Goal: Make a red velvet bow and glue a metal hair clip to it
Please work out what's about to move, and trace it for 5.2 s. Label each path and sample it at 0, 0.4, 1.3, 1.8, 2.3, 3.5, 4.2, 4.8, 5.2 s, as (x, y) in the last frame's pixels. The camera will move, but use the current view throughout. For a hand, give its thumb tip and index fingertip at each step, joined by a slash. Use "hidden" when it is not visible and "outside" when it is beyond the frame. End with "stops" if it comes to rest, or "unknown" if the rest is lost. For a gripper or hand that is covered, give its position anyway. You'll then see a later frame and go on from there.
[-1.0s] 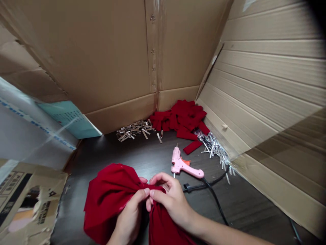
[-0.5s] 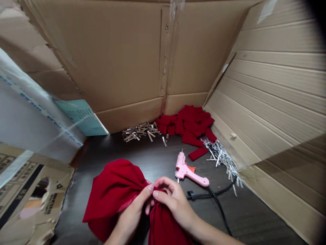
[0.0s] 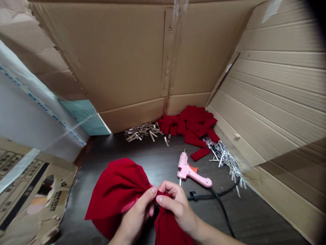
red velvet bow: (157, 195) (158, 193) (148, 196) (145, 198) (138, 193) (150, 194) stops
pink hot glue gun: (188, 171) (188, 171) (185, 170) (191, 165) (204, 145) (190, 196) (188, 197) (189, 199) (189, 201)
left hand: (155, 186)/(152, 206) (157, 187)/(157, 199) (144, 201)/(146, 189) (140, 208)/(145, 192) (131, 196)/(141, 189) (145, 195)/(152, 186) stops
right hand: (156, 199)/(160, 200) (158, 197)/(163, 198) (191, 171)/(189, 167) (197, 171)/(194, 170) (198, 163)/(187, 158) (187, 207)/(192, 212) (187, 209)/(197, 209) (189, 212)/(198, 210) (190, 213)/(197, 211)

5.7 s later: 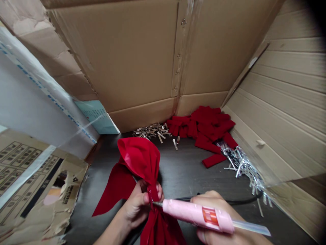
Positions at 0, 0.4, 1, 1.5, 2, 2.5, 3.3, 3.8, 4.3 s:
red velvet bow: (154, 197) (153, 196) (153, 194) (146, 186) (148, 185) (154, 188) (160, 198) (161, 203) (162, 201)
pink hot glue gun: (200, 216) (199, 217) (197, 215) (213, 176) (191, 179) (193, 182) stops
left hand: (147, 199)/(157, 193) (148, 198)/(157, 193) (149, 196)/(155, 186) (142, 183)/(144, 176) (146, 182)/(147, 178) (153, 191)/(151, 183) (158, 200)/(158, 191) (160, 206)/(159, 198) (161, 201)/(161, 197)
right hand: (203, 230)/(210, 228) (203, 231)/(210, 229) (203, 231)/(210, 228) (209, 181)/(212, 185) (197, 183)/(193, 179) (167, 199)/(162, 185) (168, 202)/(166, 200) (168, 207)/(170, 209) (168, 205)/(170, 204)

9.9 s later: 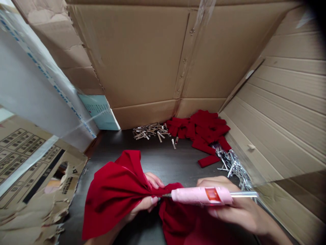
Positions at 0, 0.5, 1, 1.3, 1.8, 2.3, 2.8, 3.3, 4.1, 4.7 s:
pink hot glue gun: (203, 197) (204, 196) (204, 197) (204, 197) (203, 196) (204, 195) (204, 196) (199, 164) (185, 178) (185, 178)
right hand: (208, 208)/(211, 211) (210, 209)/(213, 210) (208, 210)/(213, 211) (209, 210)/(211, 210) (208, 208)/(203, 206) (207, 208)/(210, 211) (207, 206)/(209, 210) (201, 171)/(197, 167) (164, 202)/(160, 191) (166, 198)/(165, 192)

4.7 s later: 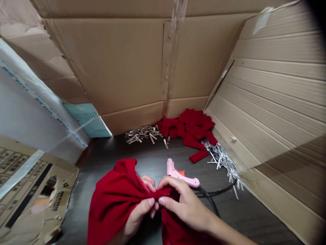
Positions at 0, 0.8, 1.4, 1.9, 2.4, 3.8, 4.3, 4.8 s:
red velvet bow: (157, 195) (157, 193) (145, 200) (140, 200) (140, 203) (148, 202) stops
left hand: (152, 197)/(153, 192) (153, 194)/(153, 187) (145, 185)/(147, 177) (139, 174)/(137, 178) (140, 178)/(138, 187) (142, 177)/(131, 198) stops
right hand: (159, 199)/(158, 194) (166, 200)/(157, 188) (154, 216)/(154, 205) (152, 235)/(149, 205) (163, 200)/(165, 192) (242, 221)/(239, 198) (238, 219)/(239, 204) (303, 176)/(278, 171)

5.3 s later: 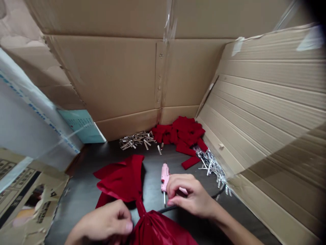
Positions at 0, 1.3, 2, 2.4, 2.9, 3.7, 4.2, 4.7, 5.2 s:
left hand: (137, 222)/(125, 234) (153, 231)/(156, 236) (151, 221)/(155, 224) (155, 228)/(158, 233) (151, 229)/(155, 234) (157, 217)/(157, 233) (154, 215)/(157, 227) (153, 224)/(158, 236) (155, 224)/(160, 229)
right hand: (167, 203)/(173, 202) (156, 230)/(164, 225) (155, 231)/(165, 223) (157, 231)/(165, 222) (156, 231)/(167, 221) (158, 220)/(165, 224) (158, 219)/(164, 222) (156, 233)/(168, 224) (157, 236)/(167, 221)

